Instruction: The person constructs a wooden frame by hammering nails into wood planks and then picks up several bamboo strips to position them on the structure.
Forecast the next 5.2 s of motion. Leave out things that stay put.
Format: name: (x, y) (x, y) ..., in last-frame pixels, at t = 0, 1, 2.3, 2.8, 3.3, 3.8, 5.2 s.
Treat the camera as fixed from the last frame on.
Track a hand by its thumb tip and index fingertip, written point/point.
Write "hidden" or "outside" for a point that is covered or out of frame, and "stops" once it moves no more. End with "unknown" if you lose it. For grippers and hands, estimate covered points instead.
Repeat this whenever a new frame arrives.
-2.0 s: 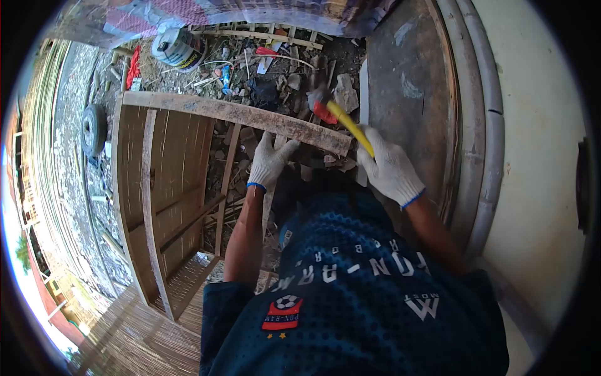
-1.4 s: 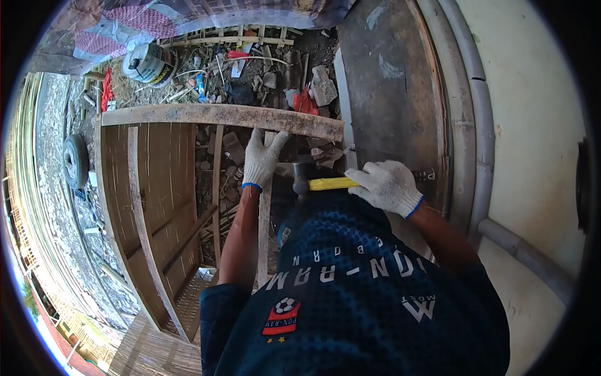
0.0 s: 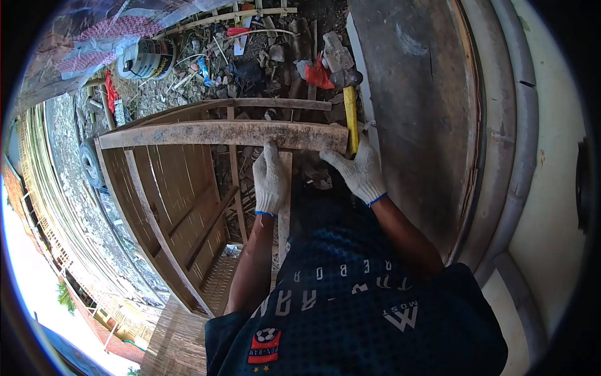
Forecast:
yellow-handled hammer: (351, 118) (348, 110) (347, 60) (281, 39) (145, 58) (129, 114) (126, 86)
left hand: (270, 143)/(281, 163) (269, 139)/(289, 144) (273, 136)/(287, 139) (238, 148)/(246, 147) (153, 193)/(143, 200) stops
right hand: (323, 152)/(339, 136) (327, 145)/(340, 126) (357, 54)/(354, 60) (282, 41)/(284, 45) (139, 63)/(139, 59) (126, 117)/(124, 114) (118, 90)/(119, 88)

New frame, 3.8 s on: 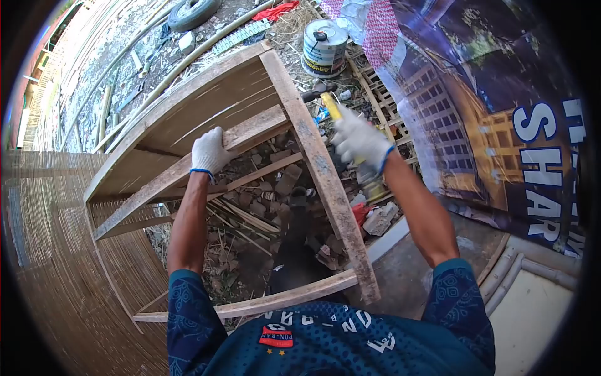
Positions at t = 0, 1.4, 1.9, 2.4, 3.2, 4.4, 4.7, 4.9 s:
yellow-handled hammer: (338, 120) (364, 109) (407, 204) (423, 284) (433, 283) (421, 289) (421, 289) (439, 284)
left hand: (237, 149)/(223, 140) (233, 146)/(221, 138) (260, 170)/(234, 148) (328, 288)/(325, 278) (335, 287)/(325, 279) (329, 289)/(323, 281) stops
right hand: (340, 121)/(332, 106) (362, 100)/(358, 95) (408, 209)/(407, 187) (425, 287)/(429, 269) (437, 287)/(440, 269) (427, 294)/(422, 276) (423, 296)/(417, 283) (443, 288)/(444, 267)

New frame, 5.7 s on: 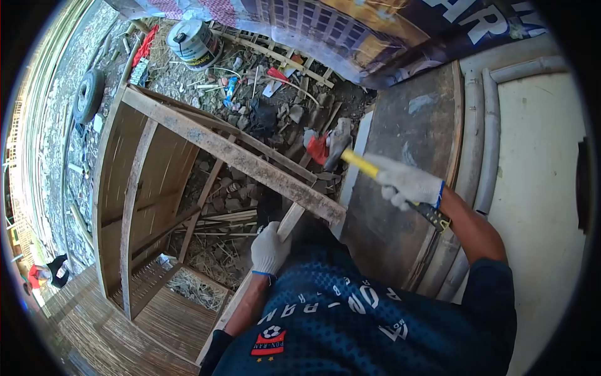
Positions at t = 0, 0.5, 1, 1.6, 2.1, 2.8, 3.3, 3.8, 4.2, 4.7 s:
yellow-handled hammer: (374, 172) (390, 166) (384, 171) (376, 162) (386, 160) (371, 177) (359, 194) (392, 157) (371, 175) (415, 155)
left hand: (292, 236)/(280, 229) (320, 337)/(383, 289) (335, 314)/(395, 240) (249, 188)/(225, 148) (295, 231)/(283, 231) (295, 229)/(284, 228) (292, 235)/(282, 234) (293, 232)/(282, 230) (290, 238)/(279, 235) (294, 234)/(282, 231)
right hand: (380, 177)/(369, 159) (390, 165)/(385, 147) (387, 175)/(385, 157) (383, 162)/(381, 169) (392, 158)/(392, 169) (389, 154)/(385, 165) (363, 196)/(366, 208) (402, 157)/(401, 170) (381, 177)/(385, 186) (414, 159)/(412, 167)

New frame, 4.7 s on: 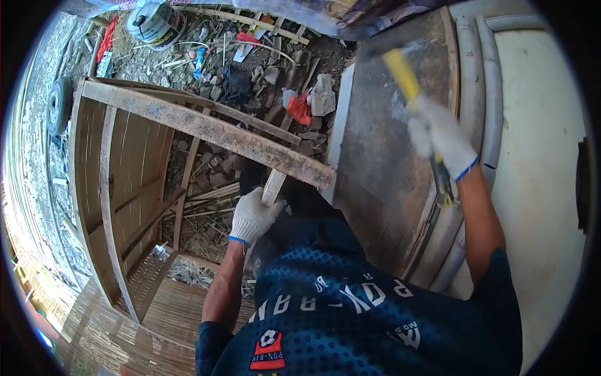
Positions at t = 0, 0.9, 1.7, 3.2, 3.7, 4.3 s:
yellow-handled hammer: (413, 99) (364, 125) (249, 67) (132, 71) (226, 157) (200, 254)
left hand: (281, 203)/(268, 201) (280, 200)/(267, 199) (161, 160)/(137, 155) (117, 164)/(105, 168) (205, 290)/(198, 291) (211, 301)/(219, 305)
right hand: (413, 103)/(411, 113) (368, 133)/(370, 148) (250, 77)/(256, 91) (132, 73)/(138, 82) (230, 176)/(242, 177) (220, 266)/(225, 257)

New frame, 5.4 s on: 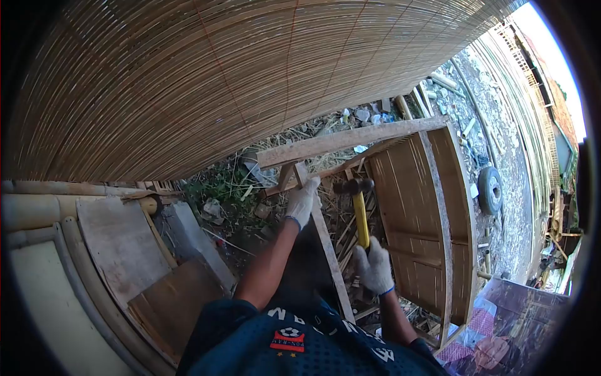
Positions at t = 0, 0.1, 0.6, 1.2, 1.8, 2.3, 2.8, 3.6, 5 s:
yellow-handled hammer: (362, 226) (368, 206) (330, 104) (300, 72) (319, 110) (314, 71) (315, 126) (315, 123) (317, 134)
left hand: (315, 177)/(315, 187) (317, 179)/(315, 188) (318, 188)/(316, 195) (321, 182)/(318, 190) (325, 192)/(324, 198) (325, 190)/(323, 196) (321, 185)/(319, 190) (327, 193)/(326, 197) (323, 189)/(321, 195)
right hand: (357, 248)/(362, 247) (365, 229)/(370, 226) (335, 105)/(344, 114) (303, 72)/(312, 81) (326, 102)/(337, 102) (324, 82)/(322, 81) (315, 116)/(327, 118) (319, 119)/(331, 122) (320, 133)/(332, 137)

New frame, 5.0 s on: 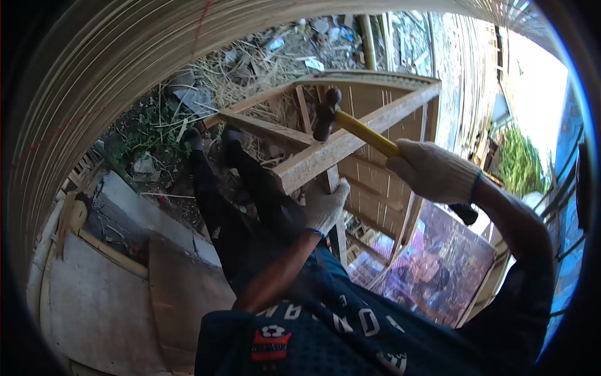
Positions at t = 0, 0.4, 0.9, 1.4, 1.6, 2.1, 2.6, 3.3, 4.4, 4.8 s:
yellow-handled hammer: (380, 144) (382, 149) (393, 230) (369, 261) (367, 258) (366, 263) (363, 277) (357, 267) hidden hidden
wooden frame with bamboo panels: (357, 174) (357, 174) (357, 174) (365, 201) (366, 207) (362, 234) (371, 242) (373, 237) (383, 222) (400, 216)
left hand: (343, 181)/(338, 185) (344, 183)/(341, 184) (337, 172)/(333, 180) (323, 164)/(320, 179) (326, 158)/(318, 160) (362, 226)/(327, 211) (332, 260)/(336, 246) (329, 256)/(327, 244) (335, 259)/(329, 245) (365, 258)/(363, 237)
right hand: (395, 155)/(403, 160) (396, 162)/(406, 167) (384, 248)/(380, 250) (359, 266)/(355, 267) (360, 261)/(354, 261) (362, 269)/(353, 269) (356, 282)/(356, 284) (350, 271)/(349, 274) (233, 271)/(224, 272) (232, 276)/(224, 278)

